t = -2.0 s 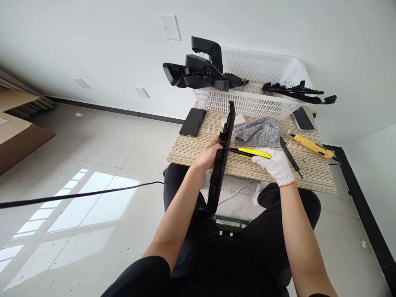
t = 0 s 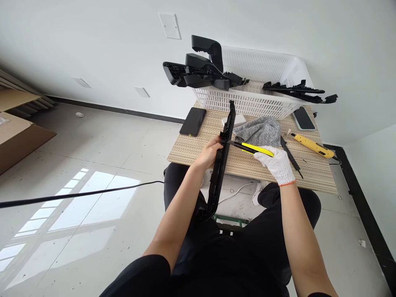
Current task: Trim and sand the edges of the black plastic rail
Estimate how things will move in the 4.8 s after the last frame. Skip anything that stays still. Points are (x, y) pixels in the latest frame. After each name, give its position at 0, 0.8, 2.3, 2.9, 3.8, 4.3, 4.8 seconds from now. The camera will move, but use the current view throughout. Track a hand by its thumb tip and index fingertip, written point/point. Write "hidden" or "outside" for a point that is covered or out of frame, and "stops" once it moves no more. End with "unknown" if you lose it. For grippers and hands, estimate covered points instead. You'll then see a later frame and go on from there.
left hand: (223, 147)/(230, 135) (223, 147)/(230, 135) (223, 147)/(230, 135) (223, 147)/(230, 134) (223, 147)/(229, 135) (223, 146)/(229, 133) (229, 157)/(224, 142)

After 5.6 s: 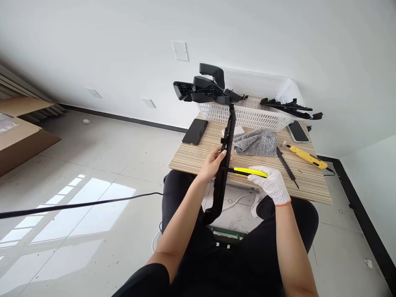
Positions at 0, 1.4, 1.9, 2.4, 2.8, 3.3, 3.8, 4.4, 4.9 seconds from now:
long black plastic rail: (224, 167) (221, 170) (223, 169) (252, 133) (250, 139) (256, 123) (254, 117) stops
yellow and black utility knife: (247, 172) (257, 149) stops
white and gray sanding block: (238, 131) (238, 131) (247, 125) (250, 170) (247, 165) (251, 154) (263, 160) (255, 162) (249, 163)
left hand: (228, 151)/(228, 150) (226, 154)/(227, 152) (228, 157)/(230, 153) (256, 128)/(253, 128) (244, 136)/(249, 137) (240, 169)/(238, 155) (240, 167)/(238, 157) (241, 177)/(243, 165) (239, 177)/(242, 166)

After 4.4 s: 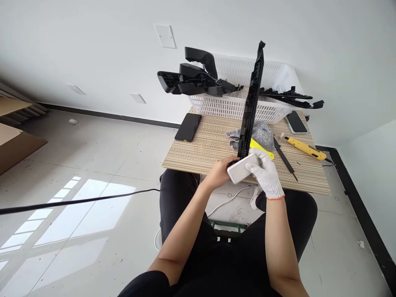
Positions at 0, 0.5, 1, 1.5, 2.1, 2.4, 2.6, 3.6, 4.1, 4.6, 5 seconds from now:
white and gray sanding block: (253, 157) (247, 158) (252, 154) (245, 156) (240, 161) (236, 166) (242, 160) (243, 158) (246, 157) (246, 157) (235, 167)

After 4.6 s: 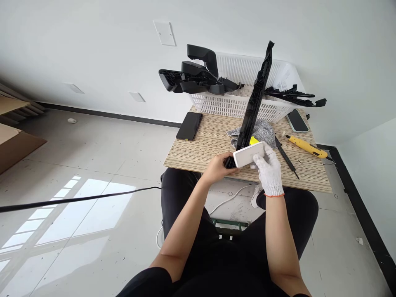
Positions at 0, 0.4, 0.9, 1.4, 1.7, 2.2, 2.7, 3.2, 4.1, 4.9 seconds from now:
white and gray sanding block: (249, 155) (238, 165) (237, 167) (241, 162) (249, 163) (252, 153) (247, 158) (249, 155) (245, 158) (245, 159)
right hand: (250, 158)/(254, 145) (246, 160)/(250, 147) (246, 160)/(249, 148) (249, 158)/(252, 147) (258, 156)/(258, 151) (260, 157)/(260, 154) (252, 157)/(252, 148) (253, 155)/(259, 144) (254, 156)/(256, 149) (252, 158)/(255, 152)

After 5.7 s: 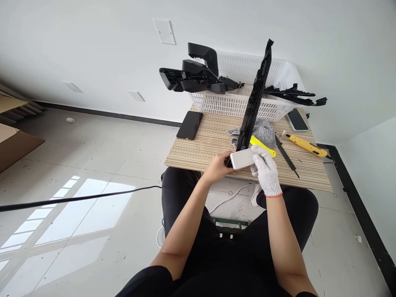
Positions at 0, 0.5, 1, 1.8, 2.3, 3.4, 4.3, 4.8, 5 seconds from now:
white and gray sanding block: (244, 158) (242, 159) (246, 153) (239, 164) (237, 167) (253, 155) (241, 162) (240, 162) (250, 153)
right hand: (253, 156)/(250, 150) (250, 157)/(248, 151) (248, 163)/(248, 152) (248, 157)/(251, 146) (247, 163)/(247, 162) (255, 154)/(260, 142) (250, 156)/(254, 145) (248, 155)/(251, 145) (252, 154)/(257, 142)

